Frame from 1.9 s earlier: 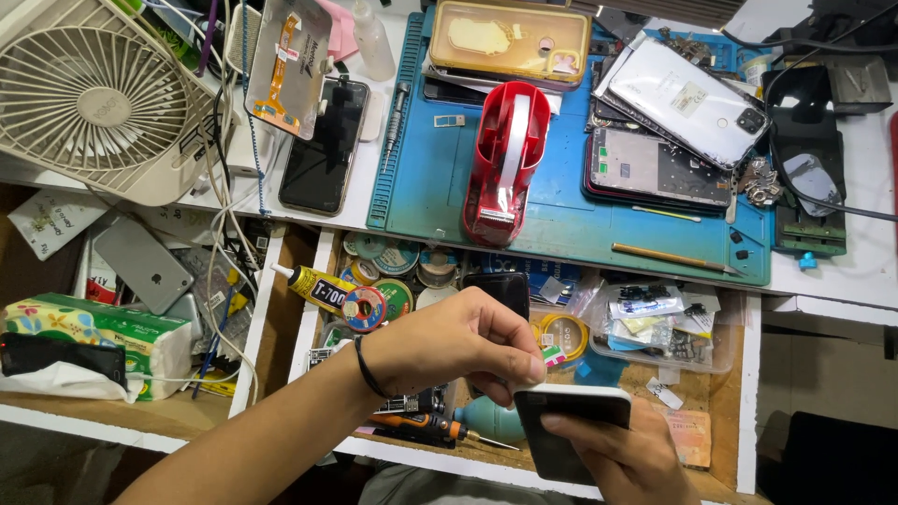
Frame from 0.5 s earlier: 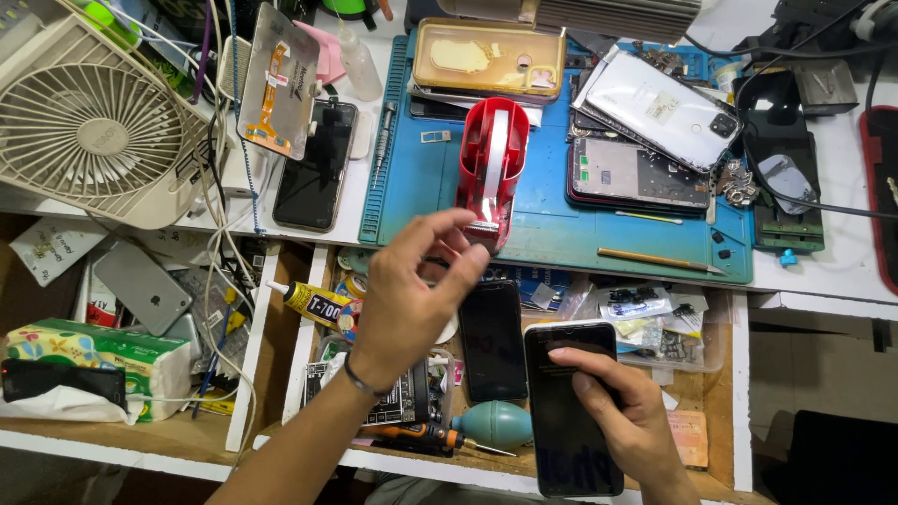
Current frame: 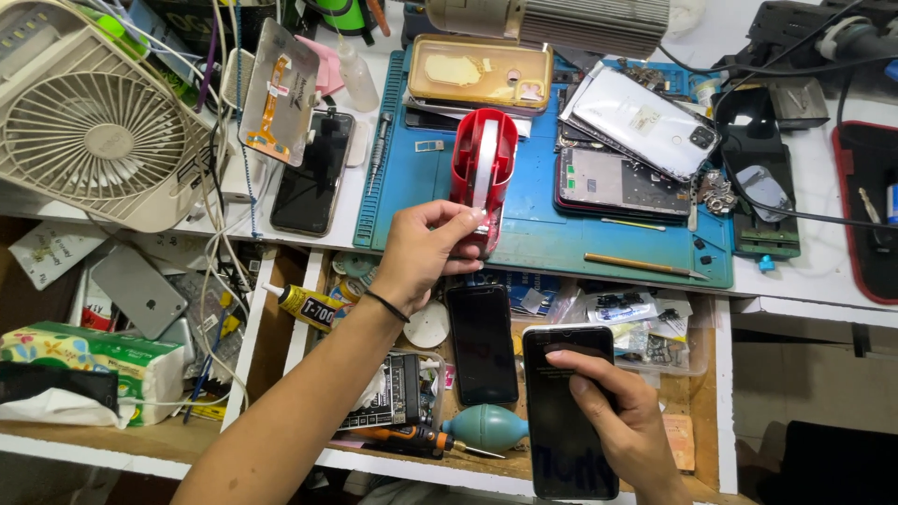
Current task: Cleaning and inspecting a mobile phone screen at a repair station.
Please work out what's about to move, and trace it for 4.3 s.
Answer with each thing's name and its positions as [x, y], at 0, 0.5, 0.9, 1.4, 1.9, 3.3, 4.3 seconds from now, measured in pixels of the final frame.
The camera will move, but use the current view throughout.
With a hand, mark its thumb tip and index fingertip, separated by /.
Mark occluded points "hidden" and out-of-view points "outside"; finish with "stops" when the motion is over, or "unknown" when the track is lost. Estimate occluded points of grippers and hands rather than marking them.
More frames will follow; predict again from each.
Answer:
black-screen smartphone with white rim: [571, 412] [570, 416] [571, 414] [570, 410] [566, 412] [554, 413] [557, 424]
left hand: [481, 212]/[483, 221] [465, 217]/[469, 222] [468, 236]/[468, 241] [446, 244]/[468, 247] [470, 234]/[457, 241] [497, 377]/[497, 286] [506, 393]/[518, 334]
right hand: [576, 379]/[552, 358] [575, 391]/[552, 375] [578, 387]/[554, 367] [575, 385]/[554, 364] [572, 387]/[549, 367] [551, 393]/[525, 382] [549, 414]/[521, 411]

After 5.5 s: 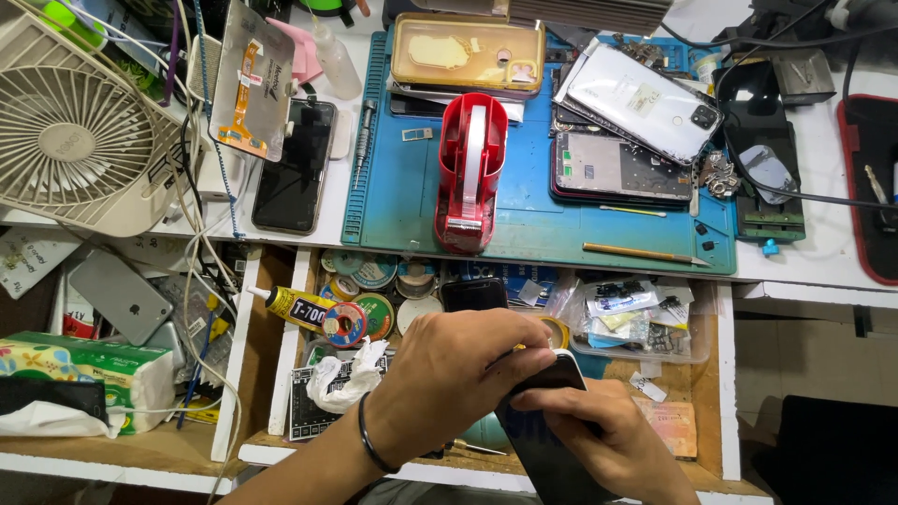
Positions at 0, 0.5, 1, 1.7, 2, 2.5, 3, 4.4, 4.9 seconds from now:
black-screen smartphone with white rim: [554, 428] [555, 428] [554, 430] [552, 431] [551, 431] [551, 431] [553, 429] [543, 437] [538, 453]
left hand: [546, 352]/[541, 348] [542, 370]/[540, 364] [544, 378]/[534, 368] [545, 374]/[530, 365] [546, 370]/[530, 367] [547, 372]/[531, 364] [546, 365]/[531, 374] [540, 364]/[531, 375] [538, 384]/[528, 391]
right hand: [546, 413]/[516, 404] [547, 412]/[517, 398] [544, 417]/[515, 408] [540, 417]/[511, 413] [541, 418]/[509, 414] [541, 420]/[514, 415] [543, 416]/[513, 406] [541, 425]/[511, 425] [531, 443]/[504, 443]

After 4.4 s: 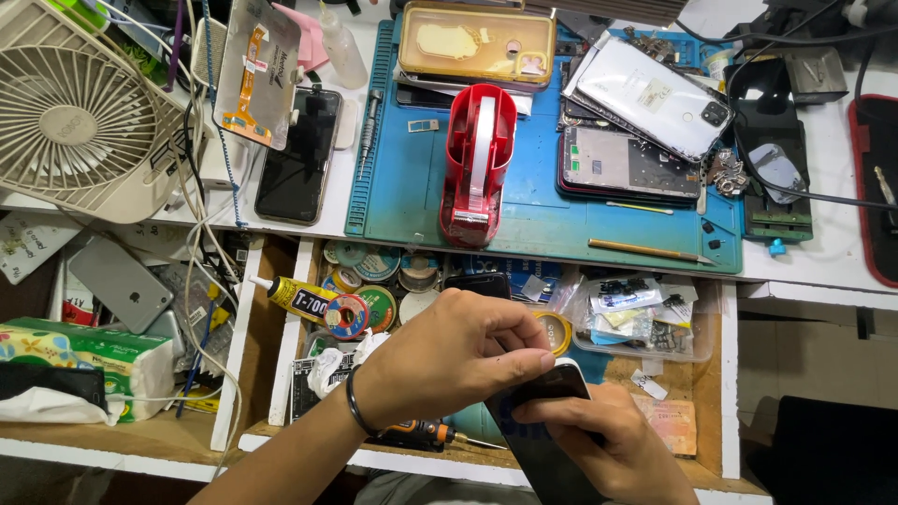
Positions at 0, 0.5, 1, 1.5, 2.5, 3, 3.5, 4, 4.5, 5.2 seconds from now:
black-screen smartphone with white rim: [550, 433] [544, 449] [538, 458] [524, 462] [568, 381] [549, 303] [522, 290] [546, 281] [535, 284] [529, 283]
left hand: [549, 360]/[540, 371] [548, 381]/[537, 387] [545, 409]/[537, 409] [536, 430]/[526, 411] [526, 329]/[521, 277] [479, 304]/[524, 247] [497, 376]/[478, 240] [510, 372]/[504, 228] [507, 327]/[514, 257] [511, 293]/[514, 267]
right hand: [548, 422]/[517, 421] [538, 439]/[510, 438] [538, 460]/[507, 458] [525, 481]/[494, 480] [577, 340]/[553, 327] [635, 280]/[642, 191] [564, 304]/[539, 252] [582, 302]/[564, 251] [573, 312]/[553, 264] [559, 317]/[546, 266]

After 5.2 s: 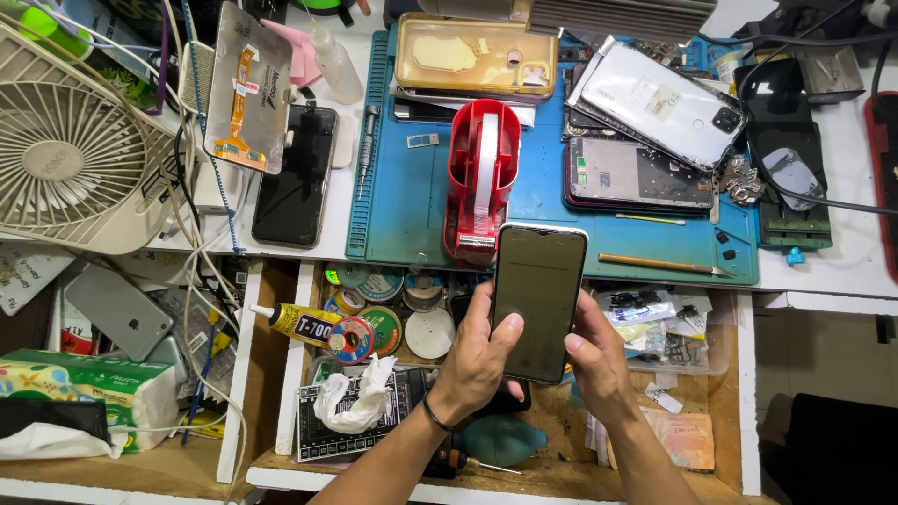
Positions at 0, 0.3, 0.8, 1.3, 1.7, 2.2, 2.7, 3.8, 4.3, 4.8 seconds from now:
black-screen smartphone with white rim: [537, 302] [536, 304] [543, 303] [543, 301] [537, 302] [535, 300] [554, 329] [549, 332] [549, 337] [538, 333]
left hand: [520, 316]/[522, 285] [533, 323]/[520, 285] [517, 332]/[534, 288] [526, 328]/[532, 279] [535, 331]/[527, 286] [524, 330]/[517, 269] [512, 337]/[530, 271] [525, 346]/[522, 265] [572, 408]/[526, 264] [558, 383]/[522, 270]
right hand: [570, 337]/[554, 282] [554, 341]/[553, 285] [567, 325]/[558, 285] [568, 335]/[557, 280] [552, 337]/[553, 282] [569, 341]/[571, 269] [600, 328]/[569, 296] [594, 336]/[554, 310] [590, 338]/[556, 349] [569, 342]/[553, 359]

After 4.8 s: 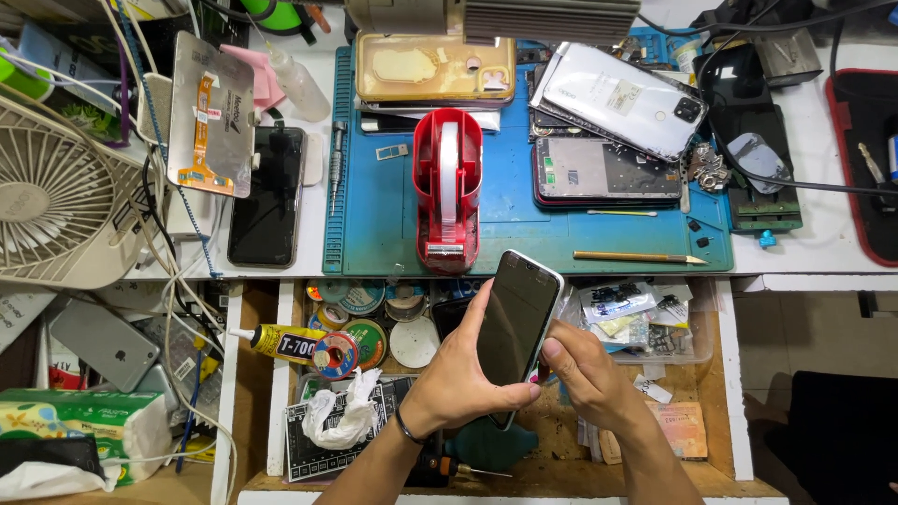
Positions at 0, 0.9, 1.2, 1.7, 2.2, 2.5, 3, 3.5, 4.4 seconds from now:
right hand: [546, 343]/[534, 361] [540, 337]/[527, 357] [541, 335]/[519, 352] [541, 334]/[520, 351] [545, 336]/[526, 354] [541, 333]/[521, 350] [537, 331]/[511, 340] [534, 332]/[514, 348] [569, 310]/[526, 317]

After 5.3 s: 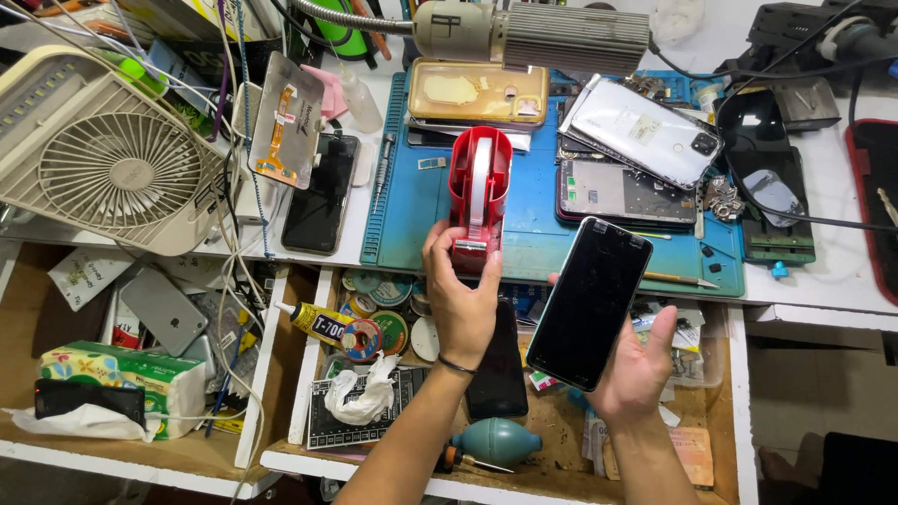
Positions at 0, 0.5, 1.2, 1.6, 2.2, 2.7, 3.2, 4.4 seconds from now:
black-screen smartphone with white rim: [588, 303] [574, 306] [575, 305] [559, 310] [549, 311] [535, 319] [520, 321] [547, 309]
red tape dispenser: [477, 198] [463, 228] [439, 255] [324, 276] [89, 374] [453, 331] outside [818, 294]
left hand: [494, 255]/[465, 235] [469, 303]/[439, 266] [428, 342]/[402, 309] [333, 360]/[305, 337] [146, 432]/[54, 442] [420, 447]/[402, 379] outside/[863, 358] [786, 473]/[834, 421]
right hand: [678, 313]/[586, 270] [658, 307]/[567, 266] [656, 306]/[570, 267] [638, 313]/[550, 272] [628, 312]/[547, 271] [586, 297]/[522, 281] [577, 299]/[535, 276] [620, 291]/[537, 272]

